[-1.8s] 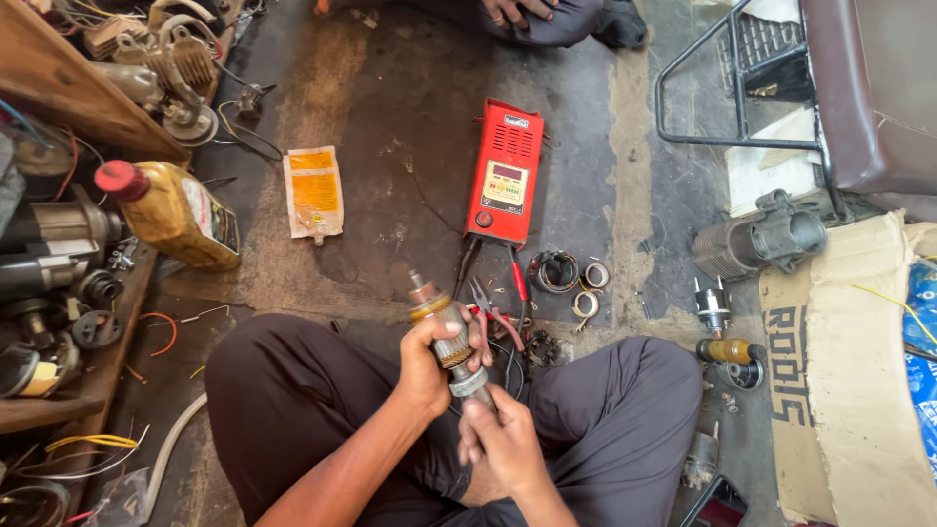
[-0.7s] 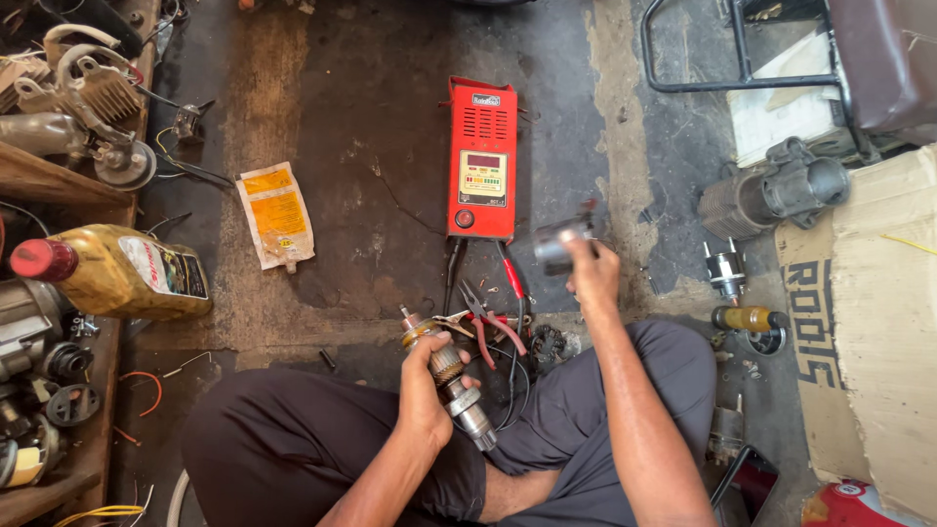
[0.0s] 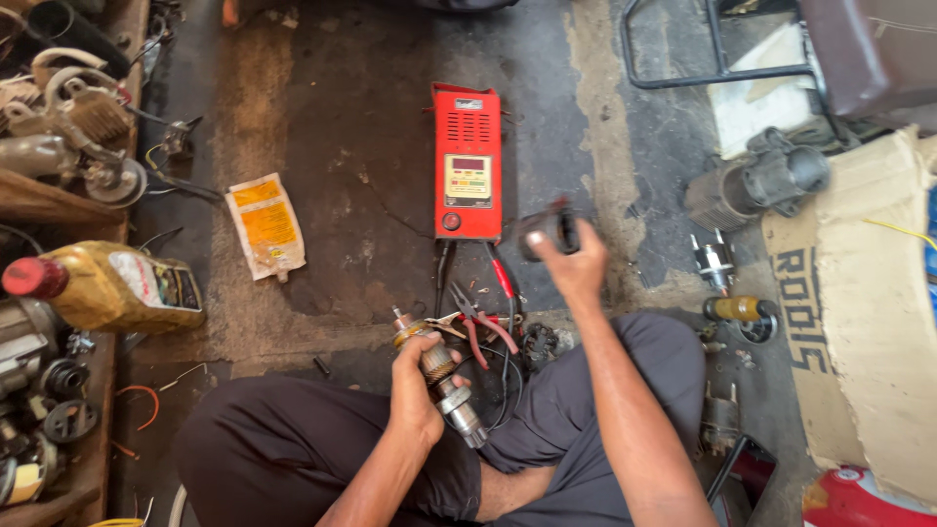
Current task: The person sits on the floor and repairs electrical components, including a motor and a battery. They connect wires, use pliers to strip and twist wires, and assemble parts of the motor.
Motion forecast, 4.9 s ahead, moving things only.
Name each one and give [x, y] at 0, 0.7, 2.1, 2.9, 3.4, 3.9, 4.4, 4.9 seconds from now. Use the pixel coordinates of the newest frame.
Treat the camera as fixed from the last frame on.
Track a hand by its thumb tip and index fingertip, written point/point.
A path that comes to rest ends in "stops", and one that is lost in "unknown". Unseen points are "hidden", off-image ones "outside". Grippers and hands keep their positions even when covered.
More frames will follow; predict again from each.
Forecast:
motor armature with pinion gear: [439, 376] [459, 332] [430, 357] [407, 370] [443, 399] [476, 331] [468, 318] [408, 252]
left hand: [432, 335]/[439, 339] [467, 331]/[465, 323] [412, 344]/[435, 331] [400, 370]/[425, 361] [459, 397]/[462, 380] [532, 369]/[511, 336] [497, 332]/[497, 293] [430, 266]/[401, 248]
right hand: [539, 235]/[558, 224] outside [462, 422]/[464, 419] [766, 420]/[791, 413] [723, 472]/[814, 471] outside/[728, 518] outside/[700, 501] [735, 440]/[750, 431]

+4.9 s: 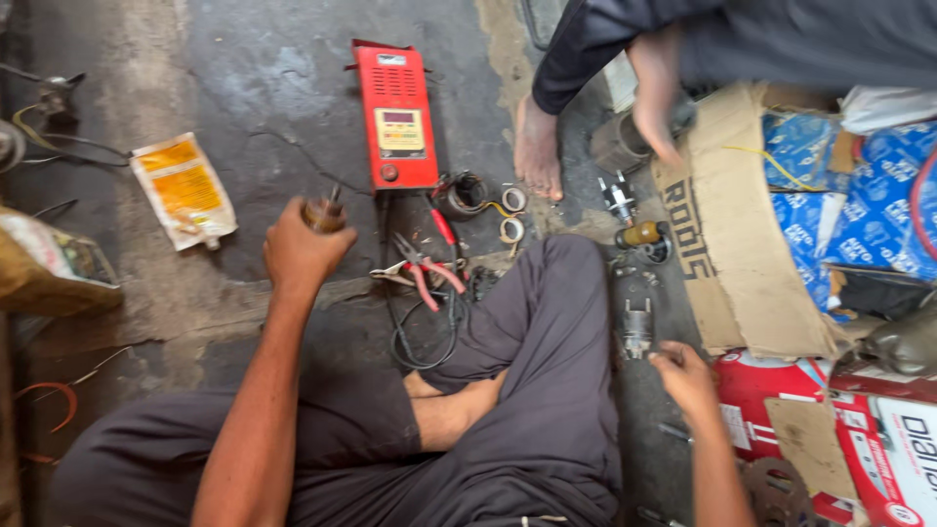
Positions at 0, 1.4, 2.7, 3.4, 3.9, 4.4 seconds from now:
grey cylindrical solenoid: [637, 328] [374, 311] [392, 318] [387, 304] [410, 323] [484, 363]
small coil spring: hidden hidden hidden hidden [651, 315] [532, 326]
metal solenoid plunger: hidden hidden hidden [650, 322] [658, 350] [557, 366]
left hand: [350, 227]/[316, 210] [411, 303]/[410, 276] [341, 279]/[403, 294] [327, 288]/[413, 284] [377, 279]/[433, 297] [485, 336]/[510, 322]
right hand: [653, 360]/[665, 351] [608, 302]/[600, 303] [612, 343]/[611, 335] [643, 315]/[654, 313] [670, 305]/[651, 315] [550, 310]/[522, 315]

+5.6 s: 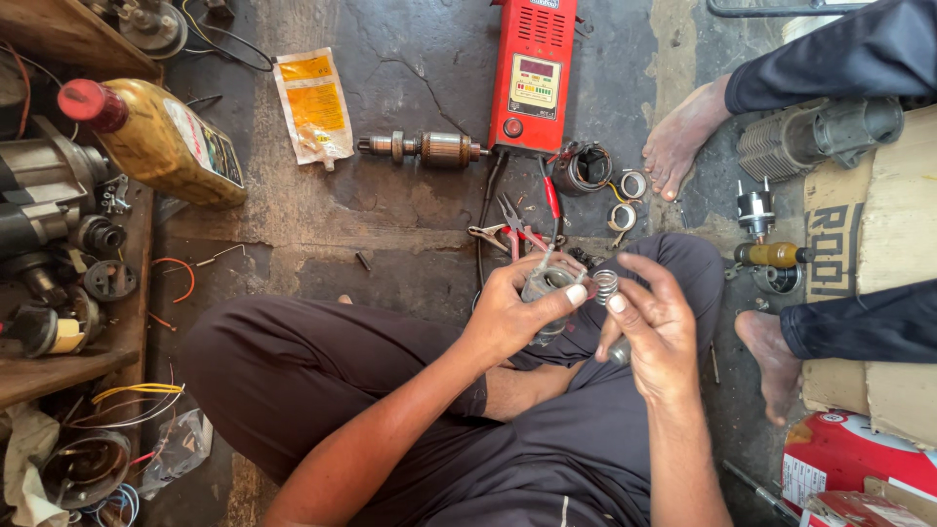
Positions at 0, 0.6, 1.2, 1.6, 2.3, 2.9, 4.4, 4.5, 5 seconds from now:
grey cylindrical solenoid: [548, 296] [410, 193] [505, 239] [510, 242] [514, 242] [523, 249] [524, 257] [525, 256] [442, 232]
small coil spring: [605, 285] [571, 323] [564, 232] [536, 243] [521, 243] [534, 248] [535, 253] [533, 253] hidden
metal solenoid plunger: [619, 353] [605, 379] hidden hidden hidden hidden [551, 249] [548, 249] hidden
left hand: [577, 292]/[582, 281] [420, 176]/[437, 171] [544, 260]/[520, 212] [545, 269]/[523, 214] [549, 270]/[530, 215] [556, 279]/[537, 218] [567, 297]/[542, 229] [566, 295]/[540, 225] [413, 178]/[456, 200]
right hand: [617, 303]/[623, 262] [578, 339]/[572, 311] [582, 257]/[579, 239] [551, 265]/[556, 240] [540, 269]/[537, 246] [545, 269]/[543, 237] [550, 265]/[556, 232] [555, 254]/[554, 231] [532, 186]/[524, 165]

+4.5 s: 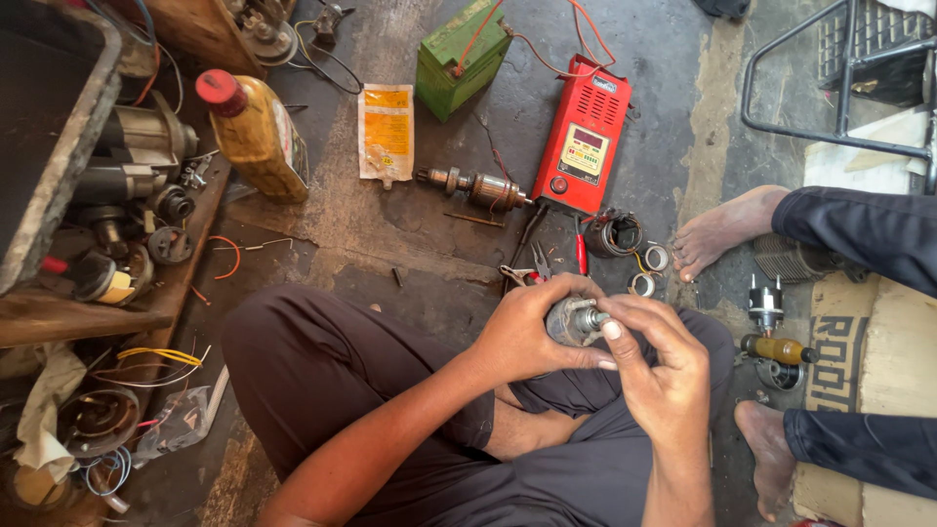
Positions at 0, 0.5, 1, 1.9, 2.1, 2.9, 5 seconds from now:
grey cylindrical solenoid: [574, 321] [500, 281] [448, 243] [377, 231] [386, 240] [412, 245] [465, 224]
green battery: [463, 59] [463, 59] [441, 62] [455, 221] [475, 233] stops
long orange wire: [586, 22] [586, 22] [586, 22] [586, 22] [560, 177] [643, 326] hidden
left hand: [607, 366]/[592, 296] [487, 228]/[518, 256] [427, 187]/[467, 217] [321, 180]/[377, 194] [334, 182]/[388, 201] [367, 209]/[411, 216] [442, 172]/[473, 189]
right hand: [604, 325]/[608, 304] [585, 259]/[578, 240] [451, 59]/[420, 7] [442, 258]/[467, 203] [537, 186]/[574, 173] [611, 262]/[614, 247] unknown

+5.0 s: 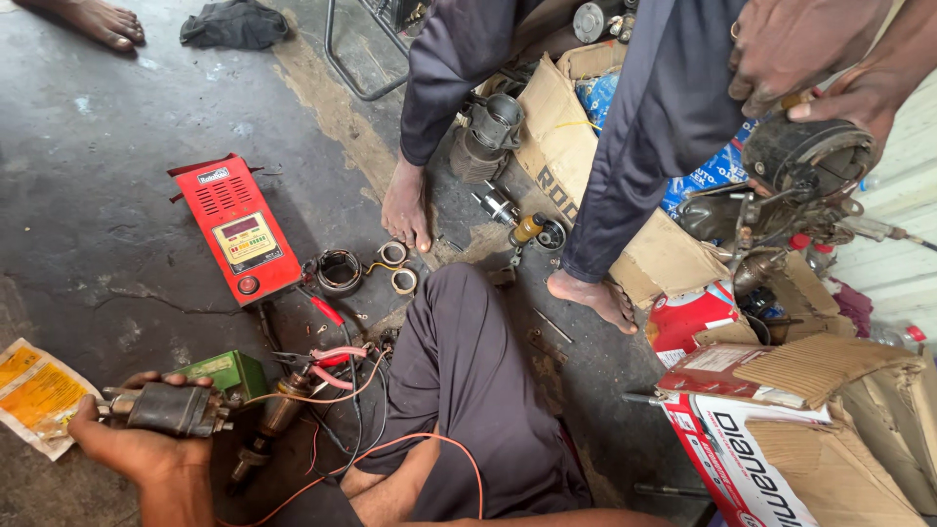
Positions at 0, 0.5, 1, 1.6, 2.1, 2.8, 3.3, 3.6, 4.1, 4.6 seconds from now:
long orange wire: hidden [378, 450] [359, 478] [338, 491] [429, 525] outside outside stops
left hand: [88, 405]/[141, 381] [70, 408]/[114, 386] [70, 404]/[127, 391] [95, 397]/[147, 385] [97, 396]/[154, 384] [100, 393]/[159, 383] [102, 392]/[158, 382] [103, 394]/[157, 384] [113, 394]/[148, 383] [116, 395]/[134, 383]

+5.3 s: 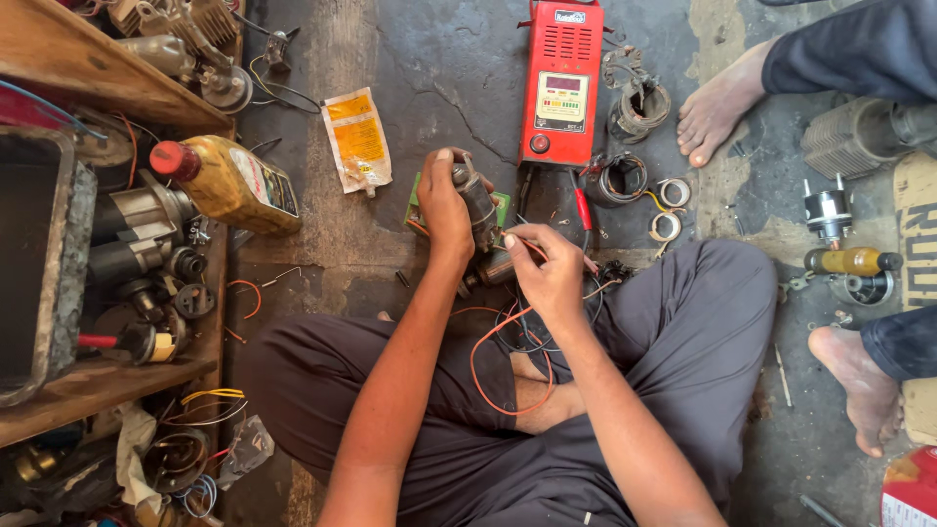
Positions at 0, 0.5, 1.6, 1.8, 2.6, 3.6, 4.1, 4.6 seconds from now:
left hand: [442, 154]/[464, 158] [435, 155]/[466, 172] [442, 160]/[474, 175] [441, 160]/[472, 173] [441, 161]/[466, 167] [469, 174]/[489, 175] stops
right hand: [509, 237]/[511, 231] [507, 249]/[508, 245] [508, 237]/[510, 237] [507, 234]/[509, 232] [492, 257]/[492, 255] [541, 246]/[537, 248] [513, 261]/[513, 260] [515, 253]/[517, 254]

